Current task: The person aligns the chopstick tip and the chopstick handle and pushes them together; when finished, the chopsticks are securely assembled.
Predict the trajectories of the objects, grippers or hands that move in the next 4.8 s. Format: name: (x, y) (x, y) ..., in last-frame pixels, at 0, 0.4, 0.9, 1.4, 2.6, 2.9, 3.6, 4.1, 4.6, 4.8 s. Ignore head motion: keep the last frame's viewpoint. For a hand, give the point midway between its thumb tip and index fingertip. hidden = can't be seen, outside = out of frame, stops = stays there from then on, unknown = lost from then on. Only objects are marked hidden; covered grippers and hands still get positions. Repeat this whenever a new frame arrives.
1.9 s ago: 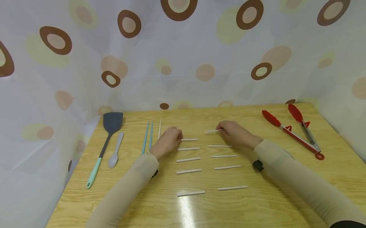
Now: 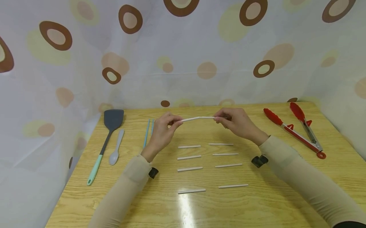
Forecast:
white chopstick handle: (189, 119) (189, 121) (190, 122) (189, 121) (184, 130) (173, 131) (167, 141) stops
white chopstick tip: (211, 117) (210, 119) (211, 119) (209, 119) (199, 118) (182, 114) (170, 124) (168, 126) stops
left hand: (187, 121) (188, 123) (189, 124) (188, 123) (185, 136) (177, 135) (172, 143) stops
right hand: (218, 120) (217, 121) (217, 121) (216, 120) (215, 118) (219, 132) (223, 144) stops

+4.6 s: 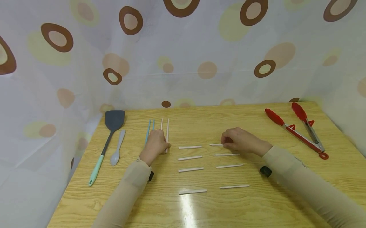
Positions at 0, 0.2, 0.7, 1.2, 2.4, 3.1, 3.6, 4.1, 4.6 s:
white chopstick handle: (190, 147) (190, 147) (190, 147) (190, 147) (189, 145) (187, 135) (186, 126) (190, 125) (191, 126)
white chopstick tip: (221, 145) (221, 145) (221, 145) (222, 145) (222, 145) (221, 134) (220, 123) (216, 121) (215, 123)
left hand: (174, 146) (174, 146) (173, 146) (188, 143) (191, 144) (190, 135) (189, 128) stops
right hand: (226, 144) (226, 143) (226, 143) (226, 144) (227, 144) (227, 133) (225, 124) (223, 124) (222, 126)

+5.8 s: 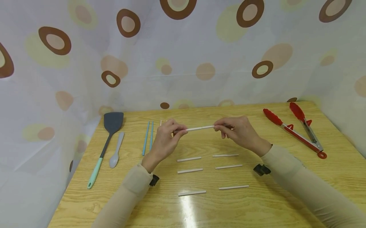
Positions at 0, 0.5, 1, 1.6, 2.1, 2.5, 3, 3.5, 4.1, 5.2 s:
white chopstick handle: (192, 129) (192, 129) (191, 131) (190, 130) (189, 134) (181, 132) (176, 141) (173, 146) (173, 146) hidden
white chopstick tip: (212, 127) (211, 127) (211, 128) (209, 127) (207, 128) (193, 116) (183, 126) (176, 129) (174, 128) (173, 126)
left hand: (192, 131) (192, 131) (192, 132) (190, 131) (190, 136) (185, 136) (182, 143) (178, 147) (180, 147) (186, 151)
right hand: (218, 128) (218, 128) (217, 130) (215, 129) (212, 129) (217, 130) (223, 151) (225, 152) (227, 153) (229, 152)

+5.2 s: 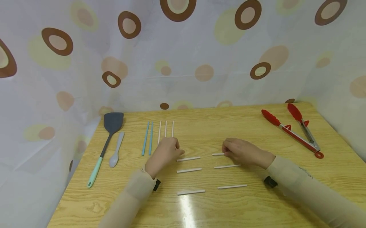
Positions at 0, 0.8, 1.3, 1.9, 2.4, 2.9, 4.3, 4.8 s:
white chopstick handle: (188, 159) (189, 158) (187, 140) (191, 135) (190, 131) (191, 134) (191, 133) (192, 130)
white chopstick tip: (222, 154) (222, 152) (223, 140) (217, 129) (215, 128) stops
left hand: (186, 151) (190, 156) (189, 141) (192, 136) stops
right hand: (227, 152) (227, 150) (228, 140) (223, 131) (222, 131) (219, 132) stops

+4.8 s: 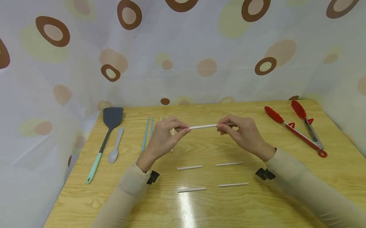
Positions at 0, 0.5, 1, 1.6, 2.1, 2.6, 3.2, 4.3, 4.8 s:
white chopstick handle: (194, 127) (196, 136) (189, 135) (180, 142) stops
white chopstick tip: (216, 125) (215, 128) (198, 118) (184, 124) (181, 124) stops
white chopstick handle: (190, 167) (190, 167) (190, 167) (190, 167) (190, 167) (190, 167) (190, 167) (187, 149) (184, 138)
white chopstick tip: (229, 164) (229, 164) (229, 164) (229, 164) (229, 164) (223, 166) (226, 165) (229, 145) (229, 139)
left hand: (194, 130) (198, 139) (192, 141) (186, 143) (186, 142) (186, 142) (194, 167) (190, 148) (188, 138)
right hand: (221, 128) (218, 129) (219, 137) (222, 162) (224, 163) (225, 163) (227, 162) (229, 144) (230, 139)

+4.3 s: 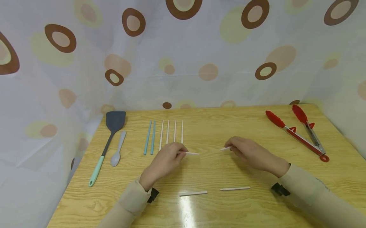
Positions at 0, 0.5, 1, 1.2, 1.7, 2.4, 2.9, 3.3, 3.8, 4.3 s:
white chopstick handle: (188, 153) (185, 142) (190, 138) (192, 138) (194, 139) (193, 140) (195, 141) (195, 138) (194, 141) (194, 144)
white chopstick tip: (230, 148) (230, 142) (231, 135) (231, 136) (227, 137) (225, 138) (229, 139) (227, 135) (224, 138) (225, 138)
left hand: (191, 152) (190, 142) (193, 138) (194, 138) (196, 140) (197, 141) (200, 141) (198, 138) (199, 141) (199, 144)
right hand: (231, 148) (231, 143) (231, 137) (231, 138) (229, 139) (227, 141) (227, 141) stops

